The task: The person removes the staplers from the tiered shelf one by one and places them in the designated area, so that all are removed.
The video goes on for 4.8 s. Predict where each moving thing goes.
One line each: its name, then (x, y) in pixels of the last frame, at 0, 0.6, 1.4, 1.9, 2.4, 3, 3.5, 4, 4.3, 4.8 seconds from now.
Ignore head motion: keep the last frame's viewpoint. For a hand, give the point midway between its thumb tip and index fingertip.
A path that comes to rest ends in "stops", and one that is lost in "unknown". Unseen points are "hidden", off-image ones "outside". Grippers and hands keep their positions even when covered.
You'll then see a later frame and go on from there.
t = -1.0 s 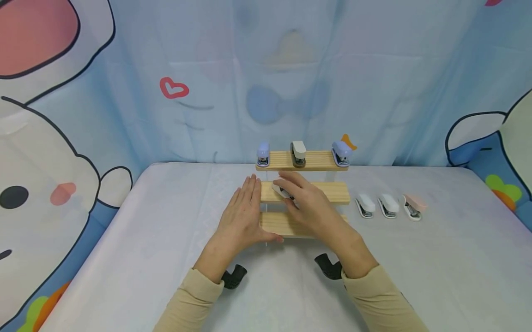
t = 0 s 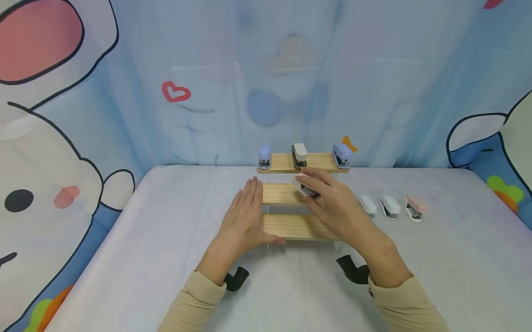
pink mini stapler: (308, 190) (328, 192) (352, 196) (368, 202) (378, 207) (379, 216) (379, 225) (378, 228) (377, 234) (378, 234)
right hand: (315, 188) (336, 190) (360, 193) (372, 198) (382, 203) (383, 213) (381, 223) (381, 227) stops

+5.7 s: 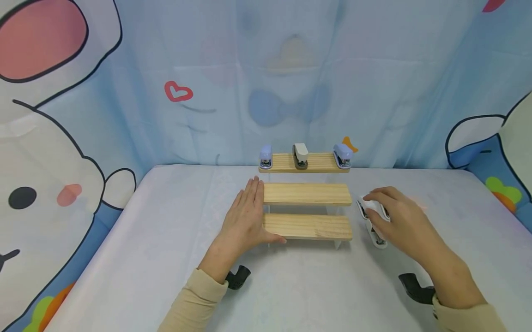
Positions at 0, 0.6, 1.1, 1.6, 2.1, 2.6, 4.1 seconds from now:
right hand: (376, 205) (367, 175) (355, 160) (346, 157) (346, 157) (347, 158) (357, 160)

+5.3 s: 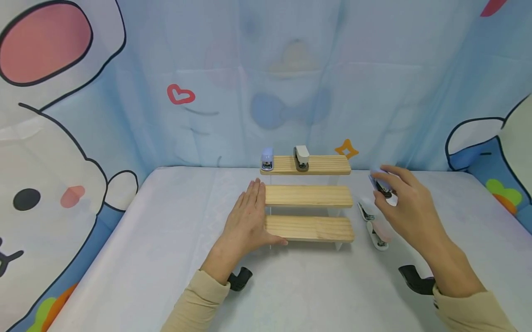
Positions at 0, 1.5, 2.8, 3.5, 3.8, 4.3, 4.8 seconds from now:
blue mini stapler: (382, 184) (409, 208) (403, 231) stops
right hand: (386, 186) (410, 207) (406, 229) (411, 220) (407, 210) (393, 198) (371, 184)

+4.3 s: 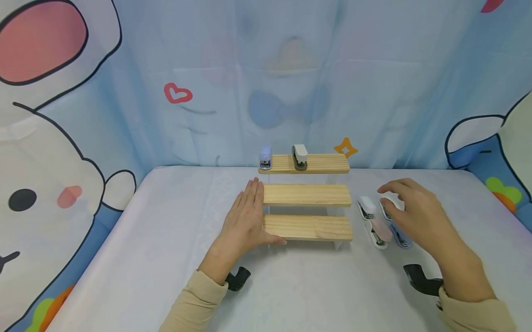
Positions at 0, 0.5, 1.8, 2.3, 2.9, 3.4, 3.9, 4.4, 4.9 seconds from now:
right hand: (392, 197) (370, 183) (323, 167) (317, 158) (304, 157) (310, 159) (311, 159) (311, 158) (316, 157)

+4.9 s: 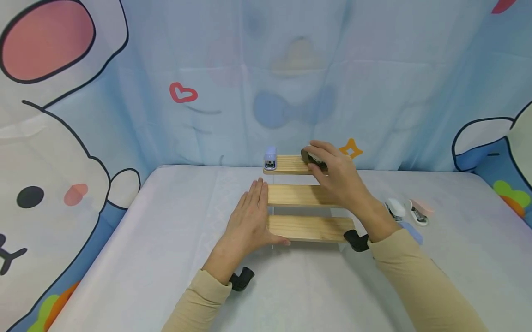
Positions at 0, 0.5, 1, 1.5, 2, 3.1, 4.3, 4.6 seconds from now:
cream and olive stapler: (314, 160) (326, 162) (340, 167) (356, 175) (373, 182) (413, 192) (436, 210) (438, 216)
right hand: (321, 158) (333, 160) (346, 168) (362, 175) (378, 182) (417, 190) (436, 209) (440, 215)

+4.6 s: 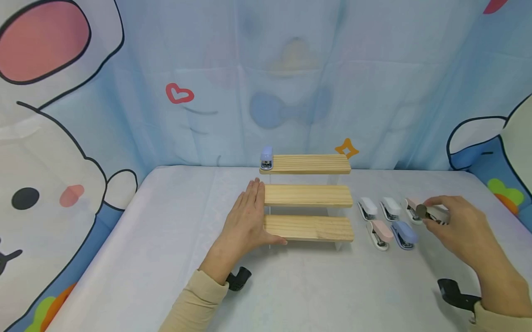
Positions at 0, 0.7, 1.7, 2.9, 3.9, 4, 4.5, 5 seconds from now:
cream and olive stapler: (433, 214) (430, 226) (430, 236) stops
right hand: (434, 213) (431, 228) (435, 229) (433, 213) (380, 179) (374, 176) (347, 167) (319, 162)

